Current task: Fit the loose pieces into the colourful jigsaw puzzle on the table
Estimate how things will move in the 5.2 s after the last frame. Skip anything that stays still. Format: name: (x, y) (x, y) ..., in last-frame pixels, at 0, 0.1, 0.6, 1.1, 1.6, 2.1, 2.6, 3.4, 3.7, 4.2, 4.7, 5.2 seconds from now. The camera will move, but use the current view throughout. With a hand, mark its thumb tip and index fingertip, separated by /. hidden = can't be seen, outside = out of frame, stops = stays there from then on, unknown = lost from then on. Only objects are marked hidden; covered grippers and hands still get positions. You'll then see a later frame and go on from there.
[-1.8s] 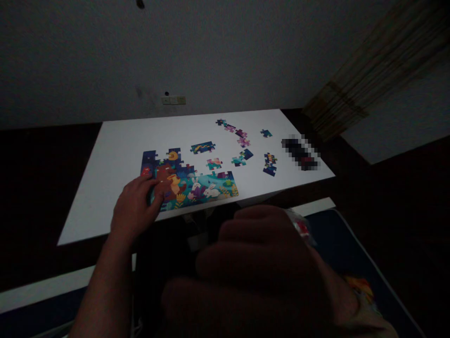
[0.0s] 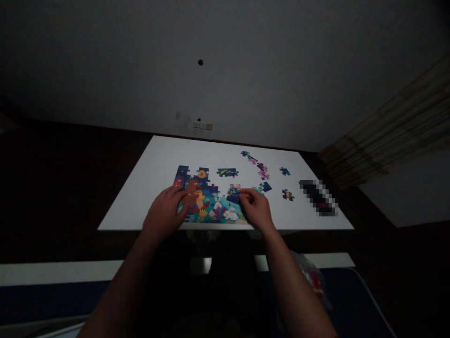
dark blue puzzle piece: (234, 195) (234, 195) (235, 196) (251, 194) (249, 196) (244, 197) (244, 197) (242, 198) (242, 198) (242, 199) (243, 201) (252, 203)
right hand: (241, 196)/(239, 193) (241, 196)/(239, 193) (242, 195)/(240, 192) (247, 195)/(252, 187) (250, 197)/(249, 187) (248, 197)/(246, 194) (249, 197)/(246, 194) (248, 197)/(246, 194) (249, 197)/(245, 194) (248, 197)/(245, 195) (248, 197)/(245, 196) (255, 198)/(248, 198)

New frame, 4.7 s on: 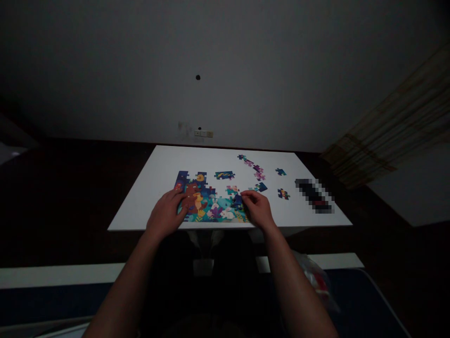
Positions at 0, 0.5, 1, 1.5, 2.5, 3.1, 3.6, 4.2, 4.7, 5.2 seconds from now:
dark blue puzzle piece: (238, 200) (246, 202) (267, 206) hidden hidden hidden hidden hidden hidden hidden
teal puzzle piece: (254, 190) (254, 190) (254, 190) (254, 190) (254, 190) (254, 190) (253, 192) (243, 193) (238, 190) (243, 193)
right hand: (243, 197)/(240, 196) (250, 197)/(244, 197) (269, 204)/(263, 202) (268, 205)/(260, 202) (269, 204)/(262, 202) (268, 203)/(263, 201) (255, 197)/(251, 188) (247, 192)/(250, 187) (242, 188)/(243, 186) (247, 187)/(247, 185)

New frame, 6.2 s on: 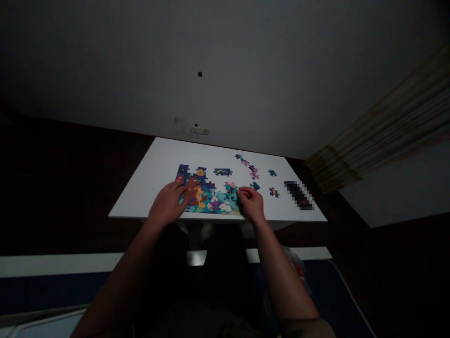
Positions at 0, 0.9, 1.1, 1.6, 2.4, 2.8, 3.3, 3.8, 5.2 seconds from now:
teal puzzle piece: (233, 194) (222, 189) stops

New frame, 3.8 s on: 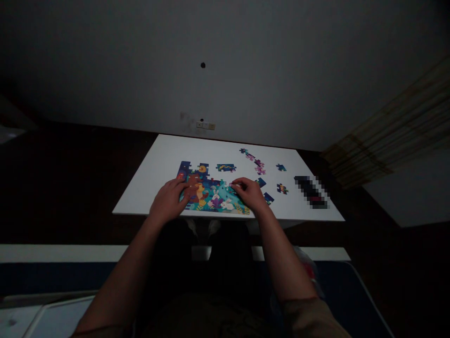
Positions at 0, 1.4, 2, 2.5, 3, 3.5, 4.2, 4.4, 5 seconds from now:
right hand: (234, 186)/(232, 185) (248, 177)/(242, 176) (243, 178)/(238, 180) (257, 174)/(250, 177) (250, 176)/(245, 179) (246, 178)/(243, 180) (279, 183)/(277, 180) (279, 196)/(277, 187) (263, 204)/(264, 196)

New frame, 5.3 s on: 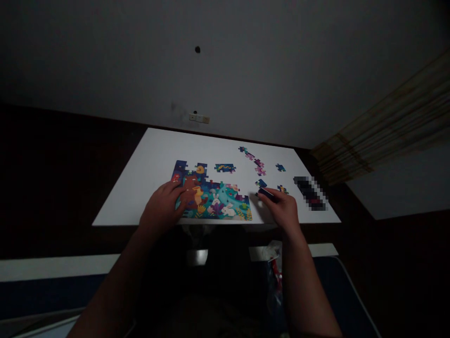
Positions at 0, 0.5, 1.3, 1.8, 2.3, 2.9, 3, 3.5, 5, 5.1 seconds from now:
dark blue puzzle piece: (266, 194) (234, 178) (263, 198) (260, 198) (261, 198) (265, 199) stops
right hand: (259, 194)/(261, 190) (234, 177)/(231, 173) (266, 196)/(261, 193) (265, 196)/(262, 193) (266, 196)/(263, 193) (271, 196)/(265, 194) (271, 196)/(264, 195) (269, 196)/(263, 195) (255, 176)/(255, 167) (255, 177)/(254, 167)

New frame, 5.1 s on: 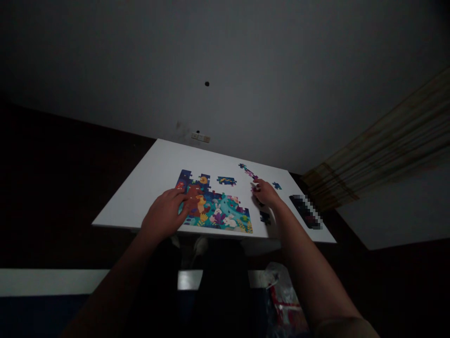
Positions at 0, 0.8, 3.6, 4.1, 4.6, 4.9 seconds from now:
pink puzzle piece: (256, 185) (252, 193) hidden (232, 193) stops
right hand: (255, 191)/(254, 182) (251, 197)/(254, 194) unknown

